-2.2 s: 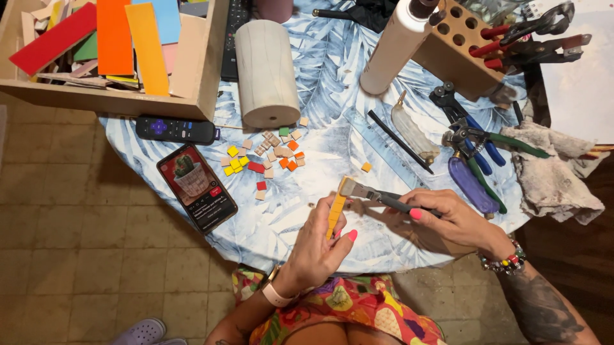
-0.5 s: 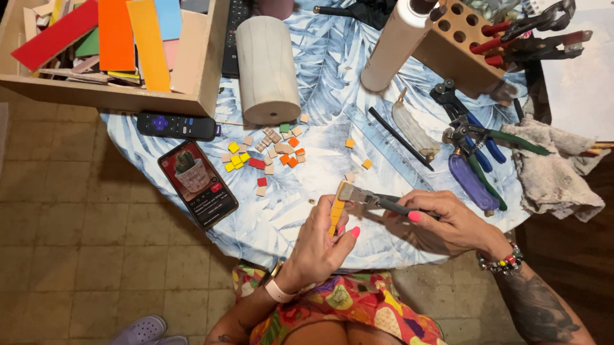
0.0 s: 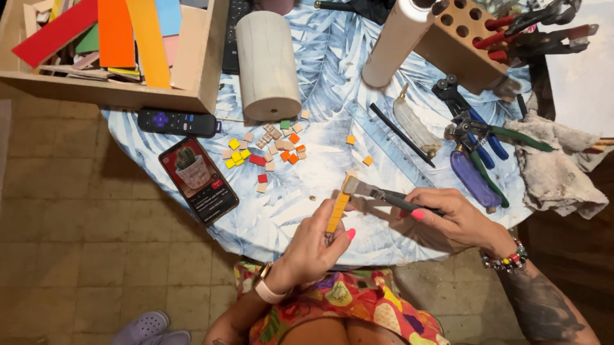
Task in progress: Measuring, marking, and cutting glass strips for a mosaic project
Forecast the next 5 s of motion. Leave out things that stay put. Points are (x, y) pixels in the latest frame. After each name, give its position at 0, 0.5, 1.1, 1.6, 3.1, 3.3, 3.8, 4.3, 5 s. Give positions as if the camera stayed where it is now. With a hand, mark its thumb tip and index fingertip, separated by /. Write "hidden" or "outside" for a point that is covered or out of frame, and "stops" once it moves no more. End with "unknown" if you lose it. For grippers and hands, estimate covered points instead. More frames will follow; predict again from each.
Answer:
narrow yellow scored strip: (339, 206) (338, 203) (340, 203) (340, 203) (343, 203) (344, 202) (344, 203) (348, 202) (353, 207)
left hand: (348, 232)/(355, 210) (352, 238)/(344, 221) (354, 238)/(349, 215) (353, 237)/(348, 209) (357, 237)/(352, 218) (357, 236)/(352, 217) (359, 232)/(355, 216) (348, 230)/(340, 173) (352, 223)/(359, 181)
right hand: (416, 213)/(403, 217) (417, 212)/(403, 218) (416, 212)/(402, 217) (414, 213)/(407, 218) (410, 214)/(414, 225) (415, 214)/(414, 224) (418, 218)/(423, 229) (422, 215)/(425, 226) (425, 216)/(429, 226)

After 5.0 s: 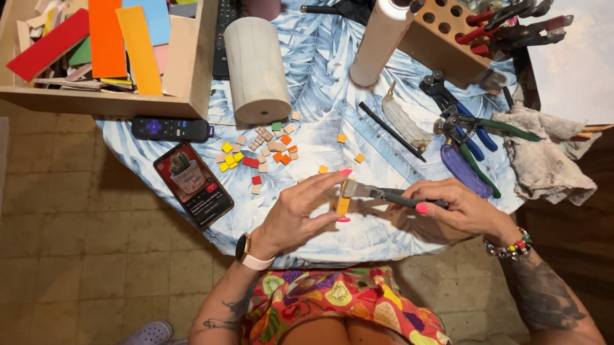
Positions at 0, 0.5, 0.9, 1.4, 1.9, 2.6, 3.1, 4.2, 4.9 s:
gray-handled pliers: (390, 196) (387, 196) (384, 196) (388, 193) (387, 197) (384, 197) (383, 196) (386, 181) (391, 194)
narrow yellow scored strip: (343, 199) (343, 199) (340, 199) (342, 197) (340, 194) (341, 195) (341, 194) (336, 184) (342, 190)
left hand: (344, 215)/(348, 174) (341, 216)/(345, 176) (341, 216)/(346, 173) (340, 214)/(334, 165) (343, 213)/(344, 181) (342, 211)/(345, 182) (342, 208)/(345, 181) (338, 196)/(339, 171) (343, 199)/(344, 177)
right hand: (415, 206)/(420, 216) (414, 206)/(421, 217) (408, 209)/(414, 219) (412, 202)/(418, 214) (416, 209)/(421, 219) (411, 206)/(419, 217) (411, 206)/(418, 216) (413, 203)/(408, 201) (422, 205)/(422, 217)

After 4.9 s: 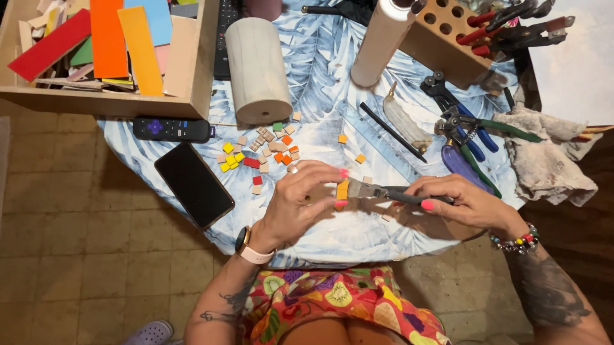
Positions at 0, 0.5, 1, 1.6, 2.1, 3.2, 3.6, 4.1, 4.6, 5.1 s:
gray-handled pliers: (391, 194) (389, 197) (389, 199) (387, 200) (387, 194) (476, 143) stops
left hand: (343, 199)/(344, 177) (343, 204)/(347, 182) (342, 205)/(347, 184) (342, 206)/(347, 182) (339, 197)/(346, 178) (351, 269)/(366, 266) (314, 258)/(324, 249) (274, 248)/(268, 233) (217, 254)/(195, 199) (209, 317)/(220, 258)
right hand: (422, 205)/(422, 217) (421, 209)/(418, 221) (420, 210)/(420, 221) (418, 212)/(422, 221) (416, 210)/(410, 214) (459, 181)/(476, 173) (342, 231)/(350, 171) (285, 179)/(283, 163) (265, 223)/(259, 174) (308, 223)/(301, 170)

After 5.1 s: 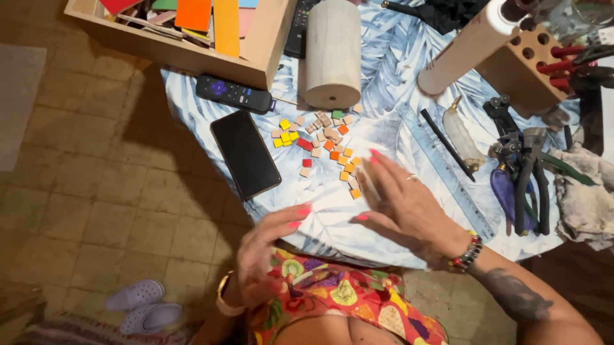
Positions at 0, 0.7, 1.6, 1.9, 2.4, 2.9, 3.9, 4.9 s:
light blue tile: (248, 4) (248, 4) (248, 4) (248, 4) (248, 4) (248, 4) outside outside
red strip: (120, 5) (120, 5) (120, 5) outside outside outside stops
orange strip: (194, 14) (194, 14) (194, 14) (194, 14) (194, 14) (194, 14) outside outside
wide yellow strip: (226, 27) (226, 27) (226, 27) (226, 27) (226, 27) (226, 27) outside outside
left hand: (283, 282)/(298, 228) (313, 224)/(320, 169) (243, 88)/(246, 57) outside outside outside (229, 14)/outside outside
right hand: (361, 215)/(369, 161) (334, 180)/(340, 139) (364, 198)/(378, 159) (380, 177)/(386, 159) (373, 168)/(375, 148) (260, 41)/(246, 15) outside outside

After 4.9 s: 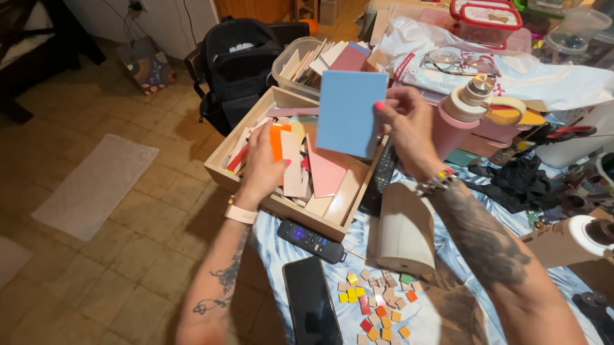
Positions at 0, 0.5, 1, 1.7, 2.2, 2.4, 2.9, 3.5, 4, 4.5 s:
light blue tile: (350, 113) (401, 138) (427, 189) (455, 193) (447, 194) (448, 194) (445, 196) (440, 198) (387, 171) (352, 177)
dark blue strip: hidden hidden (346, 150) (346, 150) (346, 150) (346, 150) (346, 150) (339, 151) (333, 152) (330, 136)
orange strip: (277, 142) (249, 117) (265, 116) (266, 138) (266, 138) (266, 138) hidden hidden hidden hidden
wide yellow strip: (291, 163) (259, 135) (260, 141) (250, 141) (250, 141) hidden hidden hidden hidden hidden
pink tile: (325, 170) (325, 170) (325, 170) (333, 163) (331, 151) (295, 121) (263, 137) stops
left hand: (289, 166)/(272, 121) (255, 134)/(236, 98) (254, 138)/(258, 112) (331, 146)/(301, 130) (318, 140)/(315, 139) (278, 109)/(282, 108) (257, 121)/(255, 121) (364, 152)/(332, 147) (320, 105)/(324, 119) (339, 114)/(330, 115)
right hand: (375, 103)/(383, 97) (435, 131)/(442, 124) (467, 186)/(469, 175) (500, 196)/(504, 183) (491, 196)/(492, 185) (490, 196)/(492, 184) (486, 196)/(486, 187) (483, 198)/(483, 186) (419, 161)/(423, 154) (381, 164)/(384, 159)

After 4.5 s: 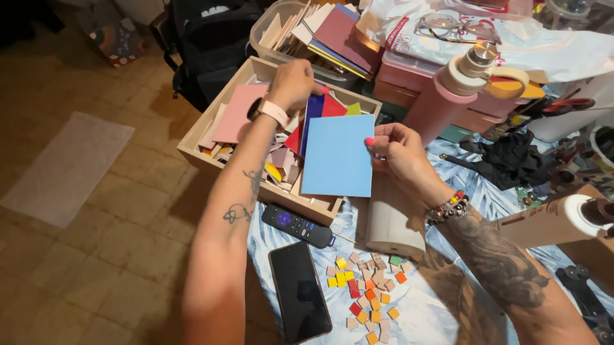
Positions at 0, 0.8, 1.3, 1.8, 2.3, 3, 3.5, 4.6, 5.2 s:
light blue tile: (339, 155) (301, 130) stops
dark blue strip: (313, 113) (429, 241) outside outside outside outside outside outside outside
black marker pen: hidden (520, 315) (520, 315) (520, 315) (520, 315) (520, 315) (520, 315) (506, 299) outside
left hand: (324, 86)/(313, 88) (328, 176)/(321, 171) outside/(437, 336) outside outside outside outside outside outside
right hand: (369, 142)/(372, 136) (425, 157)/(474, 107) outside outside outside outside outside (528, 332)/(539, 332) outside

